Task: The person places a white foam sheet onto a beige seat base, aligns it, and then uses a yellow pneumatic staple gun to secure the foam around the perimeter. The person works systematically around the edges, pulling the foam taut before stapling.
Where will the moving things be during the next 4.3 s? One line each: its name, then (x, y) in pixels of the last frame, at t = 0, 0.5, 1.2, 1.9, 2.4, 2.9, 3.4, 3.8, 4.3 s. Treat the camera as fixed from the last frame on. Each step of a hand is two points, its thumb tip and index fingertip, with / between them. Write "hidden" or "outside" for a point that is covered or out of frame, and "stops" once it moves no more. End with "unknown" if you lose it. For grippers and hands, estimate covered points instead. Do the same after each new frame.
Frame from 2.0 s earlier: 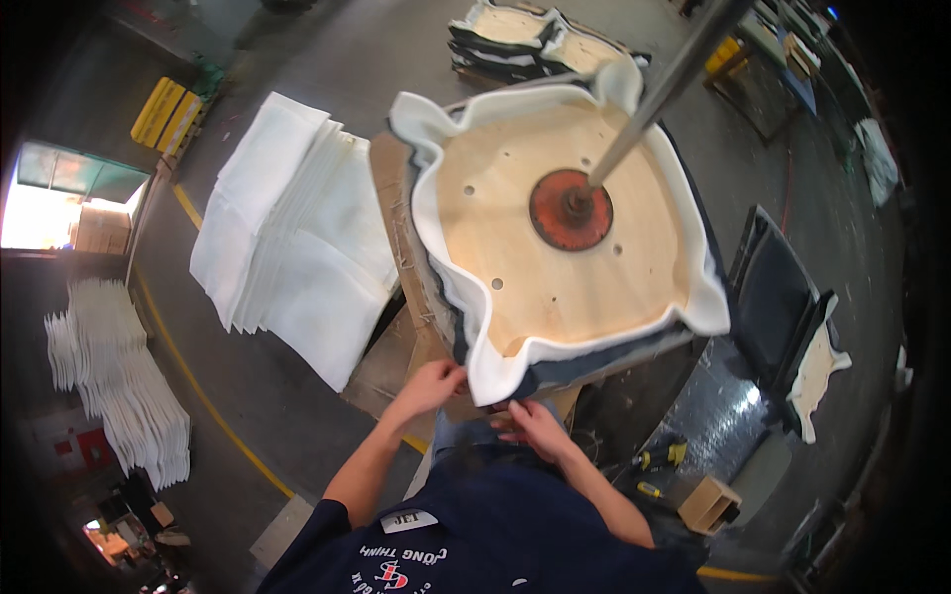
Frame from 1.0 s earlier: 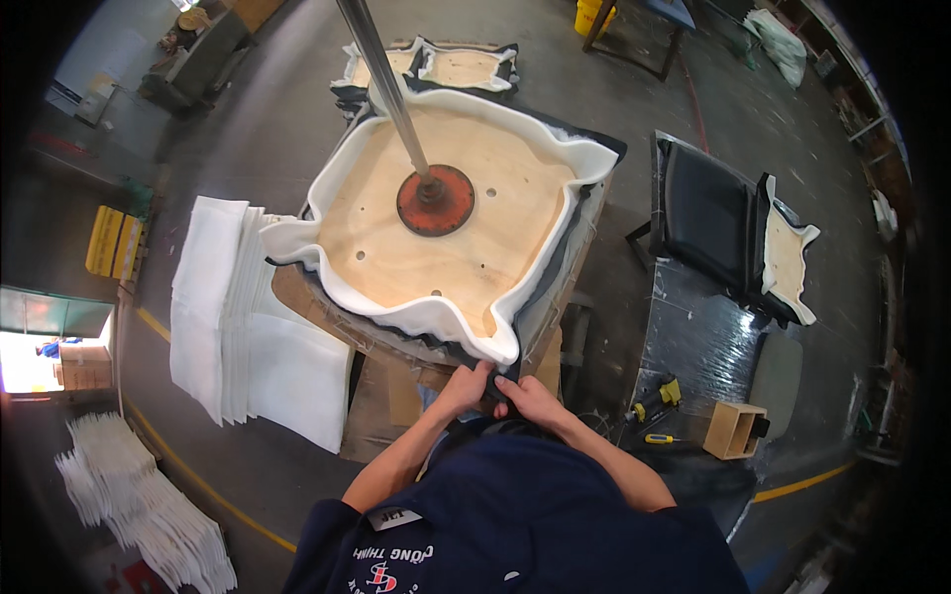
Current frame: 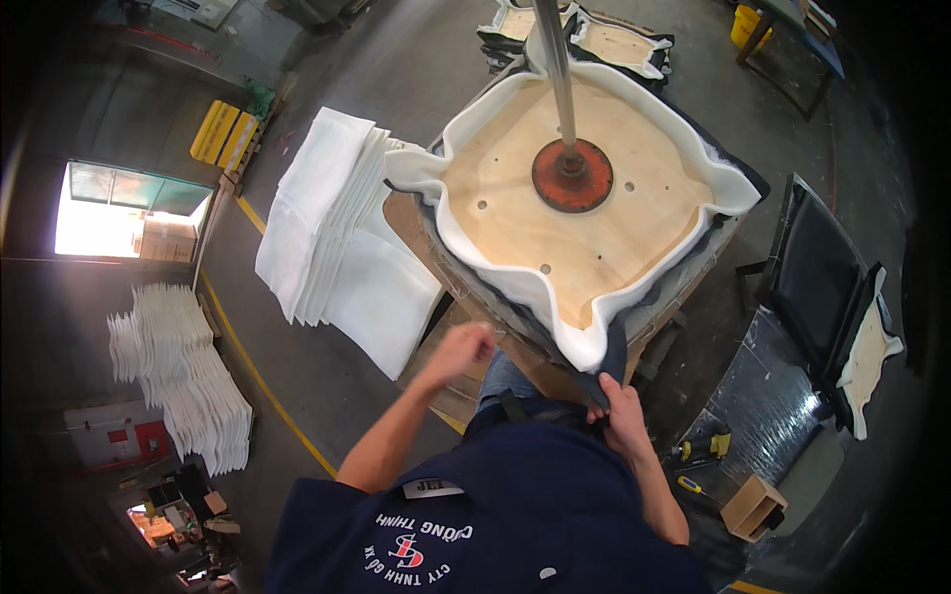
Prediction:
left hand: (484, 324)/(489, 347) (421, 256)/(432, 270) (524, 341)/(532, 342) (526, 340)/(524, 342) (496, 332)/(508, 349) (508, 309)/(505, 342) (497, 308)/(494, 320) (505, 319)/(496, 348) (515, 335)/(521, 340)
right hand: (605, 373)/(598, 402) (697, 363)/(675, 378) (529, 346)/(522, 360) (527, 332)/(523, 366) (511, 362)/(514, 383) (502, 348)/(507, 365) (504, 322)/(506, 344) (509, 343)/(513, 354) (529, 334)/(520, 352)

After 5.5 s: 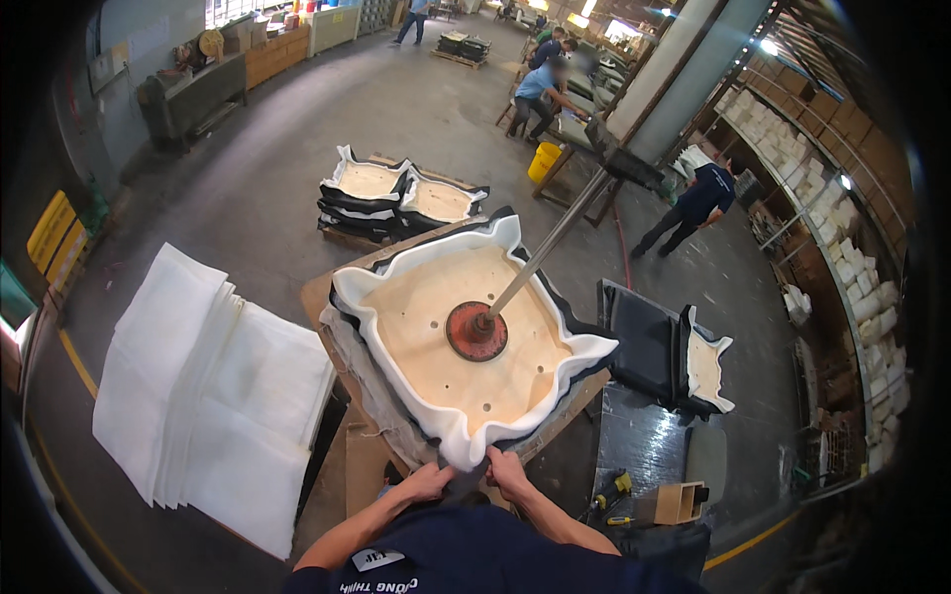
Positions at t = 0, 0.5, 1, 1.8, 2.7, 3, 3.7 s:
wooden seat base with white foam and black cover: (468, 337) (469, 337) (476, 333) (472, 333) (465, 347) (472, 345) (487, 350)
yellow pneumatic staple gun: (614, 489) (614, 489) (614, 489) (624, 488) (598, 497) (604, 461) (587, 459)
left hand: (455, 480)/(454, 479) (460, 472)/(448, 492) (507, 462)/(497, 485) (452, 364)/(434, 382) (447, 396)/(438, 408) (445, 392)/(439, 401) (527, 449)/(526, 413)
right hand: (489, 448)/(487, 463) (502, 462)/(498, 486) (556, 524)/(538, 536) (595, 495)/(608, 497) (582, 504)/(598, 495) (582, 480)/(588, 457) (563, 477)/(574, 445)

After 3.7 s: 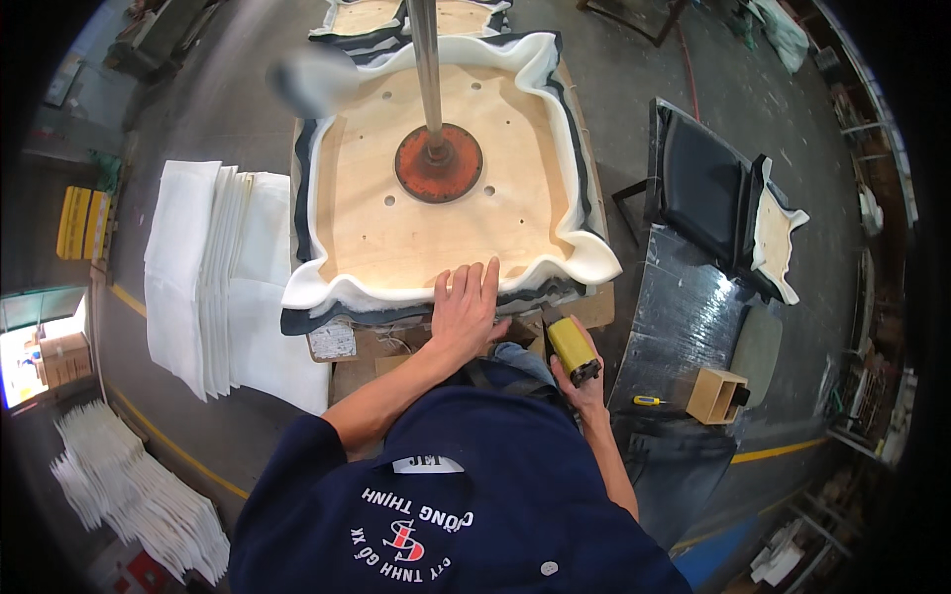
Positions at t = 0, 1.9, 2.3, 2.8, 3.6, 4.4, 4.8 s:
wooden seat base with white foam and black cover: (441, 181) (441, 178) (439, 170) (433, 173) (424, 185) stops
yellow pneumatic staple gun: (571, 350) (536, 242) (548, 231) (574, 280) (587, 252) stops
left hand: (503, 316)/(497, 268) (504, 251)/(484, 241) (497, 236)/(491, 224) (421, 325)/(400, 298) (483, 329)/(473, 316) (462, 327)/(448, 315) (466, 326)/(453, 314)
right hand: (551, 359)/(570, 316) (524, 286)/(529, 249) (533, 259)/(531, 231) (548, 299)/(554, 256) (574, 261)/(582, 230) (568, 264)/(581, 232) (572, 261)/(579, 244)

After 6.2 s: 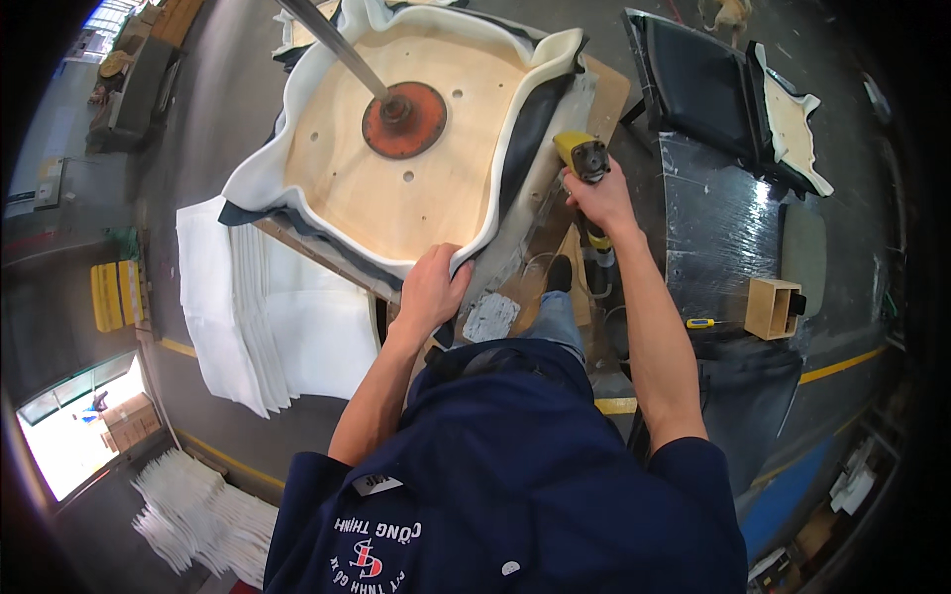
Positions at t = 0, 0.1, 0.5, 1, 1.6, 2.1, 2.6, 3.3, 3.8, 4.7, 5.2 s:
yellow pneumatic staple gun: (584, 166) (584, 167) (583, 170) (586, 170) (594, 170) (599, 166) (600, 170) (598, 170) (604, 165) (615, 161) (607, 169)
left hand: (468, 268)/(458, 256) (467, 269)/(458, 257) (469, 269)/(460, 256) (481, 294)/(469, 258) (494, 306)/(476, 257) (499, 315)/(490, 264) (491, 293)/(485, 256) (487, 296)/(487, 259) (492, 294)/(488, 257) (497, 297)/(477, 262) (409, 313)/(406, 284)
right hand: (567, 178)/(571, 155) (567, 179)/(570, 155) (567, 180)/(571, 158) (569, 181)/(572, 165) (575, 177)/(573, 172) (581, 177)/(579, 168) (581, 181)/(579, 170) (580, 179)/(579, 170) (587, 179)/(585, 165) (595, 170)/(595, 159) (586, 179)/(585, 165)

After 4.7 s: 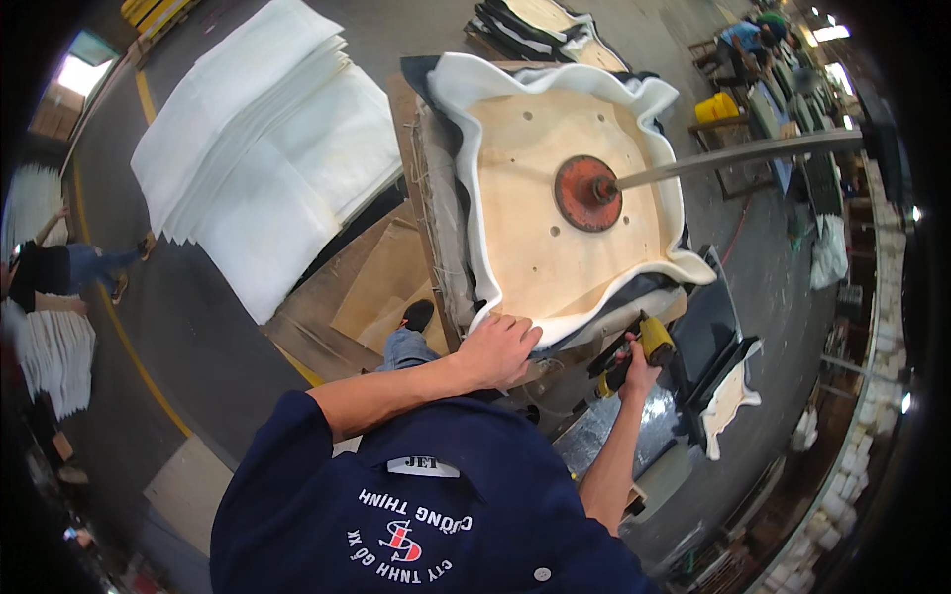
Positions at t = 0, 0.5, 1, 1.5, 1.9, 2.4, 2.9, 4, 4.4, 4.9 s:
wooden seat base with white foam and black cover: (565, 205) (565, 212) (566, 209) (577, 203) (575, 207) (566, 207) (559, 210) (571, 209) (585, 205) (574, 204)
yellow pneumatic staple gun: (648, 346) (642, 348) (639, 349) (566, 362) (566, 361) (569, 365) (576, 346) (620, 351) (626, 342) (637, 327)
left hand: (522, 365)/(534, 331) (451, 317)/(472, 294) (486, 338)/(484, 310) (537, 318)/(531, 302) (534, 329)/(545, 313) (545, 311)/(528, 296) (548, 306)/(532, 290) (528, 285)/(517, 269) (592, 311)/(582, 272) (598, 302)/(581, 294)
right hand: (634, 340)/(637, 332) (627, 341)/(631, 332) (622, 344)/(626, 335) (550, 368)/(582, 345) (550, 365)/(580, 343) (550, 368)/(574, 342) (557, 347)/(557, 334) (603, 352)/(602, 343) (611, 344)/(611, 336) (620, 330)/(619, 318)

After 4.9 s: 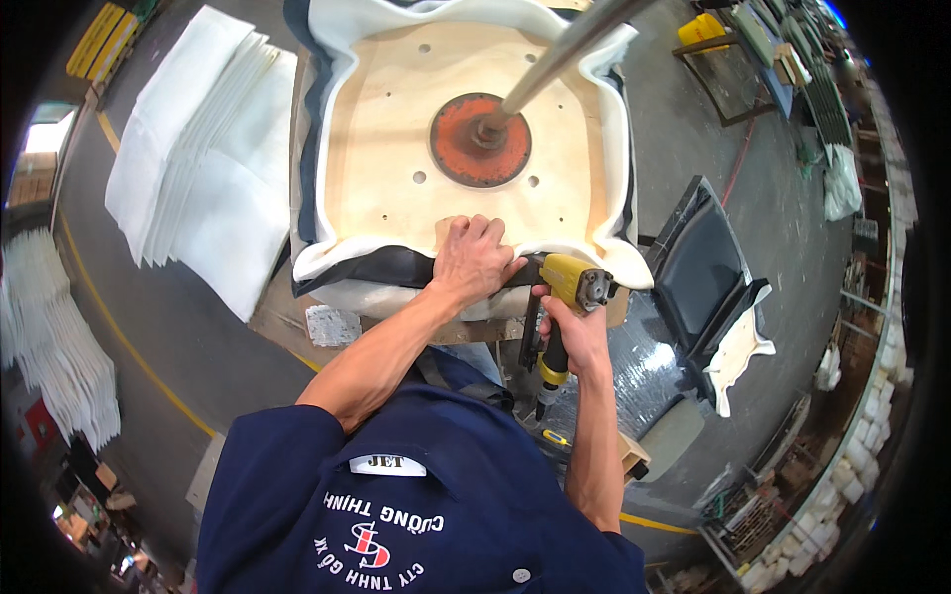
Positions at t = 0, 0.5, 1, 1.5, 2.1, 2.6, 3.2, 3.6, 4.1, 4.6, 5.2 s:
yellow pneumatic staple gun: (571, 294) (565, 279) (561, 277) (576, 285) (565, 271) (556, 279) (557, 298) (547, 284) (548, 279) (551, 292) (543, 285)
left hand: (521, 265)/(500, 257) (520, 252)/(499, 244) (524, 253)/(505, 249) (517, 271)/(492, 255) (518, 253)/(497, 251) (517, 249)/(498, 250) (507, 266)/(482, 247) (504, 258)/(481, 258) (501, 251)/(479, 252) (505, 256)/(481, 254) (497, 254)/(478, 256)
right hand: (545, 300)/(546, 283) (539, 285)/(541, 277) (537, 289)/(538, 282) (553, 295)/(554, 278) (539, 288)/(540, 284) (532, 294)/(533, 282) (531, 305)/(535, 284) (522, 296)/(523, 275) (521, 297)/(532, 253) (526, 305)/(543, 258) (517, 303)/(532, 255)

